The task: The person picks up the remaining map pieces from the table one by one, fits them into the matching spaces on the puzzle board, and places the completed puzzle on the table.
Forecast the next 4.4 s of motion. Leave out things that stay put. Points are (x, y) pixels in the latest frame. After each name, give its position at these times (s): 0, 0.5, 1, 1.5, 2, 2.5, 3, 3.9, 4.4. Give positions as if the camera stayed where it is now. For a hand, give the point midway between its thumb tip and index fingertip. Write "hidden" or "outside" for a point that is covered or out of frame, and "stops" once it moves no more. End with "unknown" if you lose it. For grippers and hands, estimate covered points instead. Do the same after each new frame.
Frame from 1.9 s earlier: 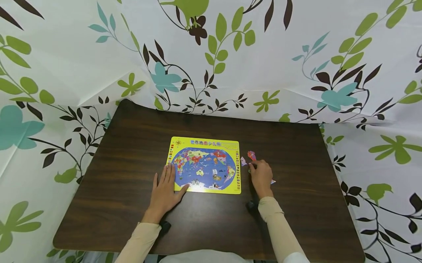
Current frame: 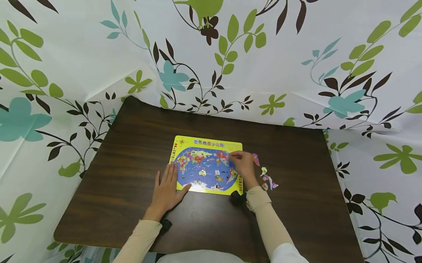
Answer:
small pink map piece: (230, 156) (218, 152) (217, 152) (217, 153) hidden hidden hidden hidden hidden
lilac and white map piece: (246, 163) (246, 163) (246, 163) (246, 163) (246, 163) (246, 163) (246, 163) (245, 160) (234, 156)
right hand: (228, 157) (217, 154) (215, 154) (215, 155) (232, 154) (249, 164) (246, 166) (247, 161) (236, 157)

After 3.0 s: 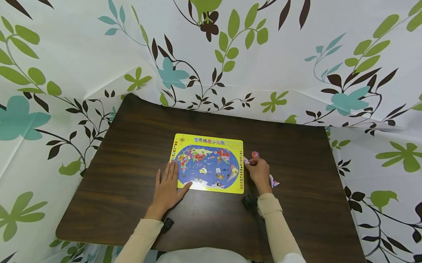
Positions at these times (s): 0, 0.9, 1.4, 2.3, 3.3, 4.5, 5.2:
lilac and white map piece: (247, 161) (246, 158) (235, 155) (225, 157) stops
right hand: (247, 164) (248, 159) (237, 155) (227, 156) (226, 158) (253, 156) (251, 172)

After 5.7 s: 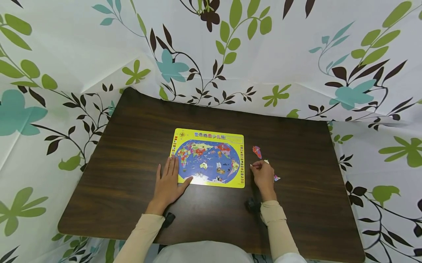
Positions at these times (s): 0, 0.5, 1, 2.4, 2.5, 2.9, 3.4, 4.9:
small green map piece: (251, 166) (251, 162) (230, 155) (227, 156) (226, 156) (226, 156) (227, 155) hidden
right hand: (252, 167) (251, 164) (230, 156) (225, 157) (225, 157) (226, 156) (226, 152) (242, 148)

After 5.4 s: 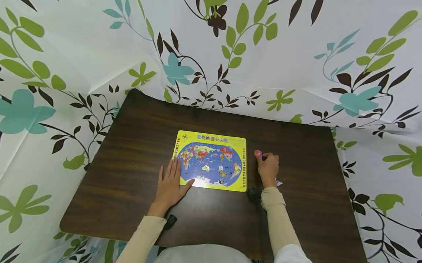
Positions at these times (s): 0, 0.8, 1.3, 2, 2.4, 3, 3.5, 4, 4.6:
large red map piece: (258, 155) (246, 145) (233, 147) (228, 150) stops
right hand: (261, 157) (246, 146) (236, 150) (233, 149) (231, 150) (233, 150) (231, 152) (252, 151) (273, 166)

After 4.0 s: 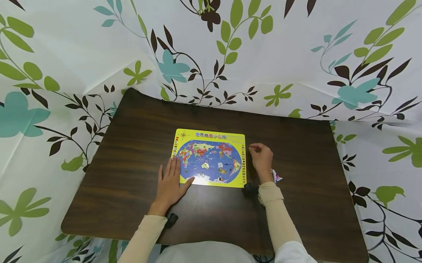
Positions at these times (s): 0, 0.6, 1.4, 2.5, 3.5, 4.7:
yellow map piece: (267, 164) (267, 163) (267, 163) (262, 164) (236, 165) (235, 164)
right hand: (251, 147) (272, 163) (270, 164) (263, 161) (238, 162) (237, 162)

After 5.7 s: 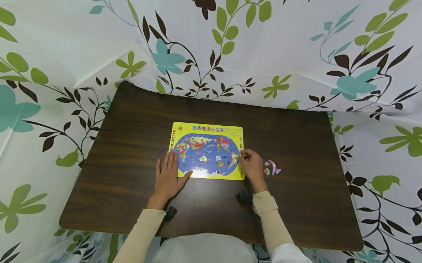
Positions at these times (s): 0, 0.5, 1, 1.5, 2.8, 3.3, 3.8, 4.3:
right hand: (239, 155) (236, 157) (234, 158) (235, 159) (233, 158) (234, 157) (263, 158) (277, 165)

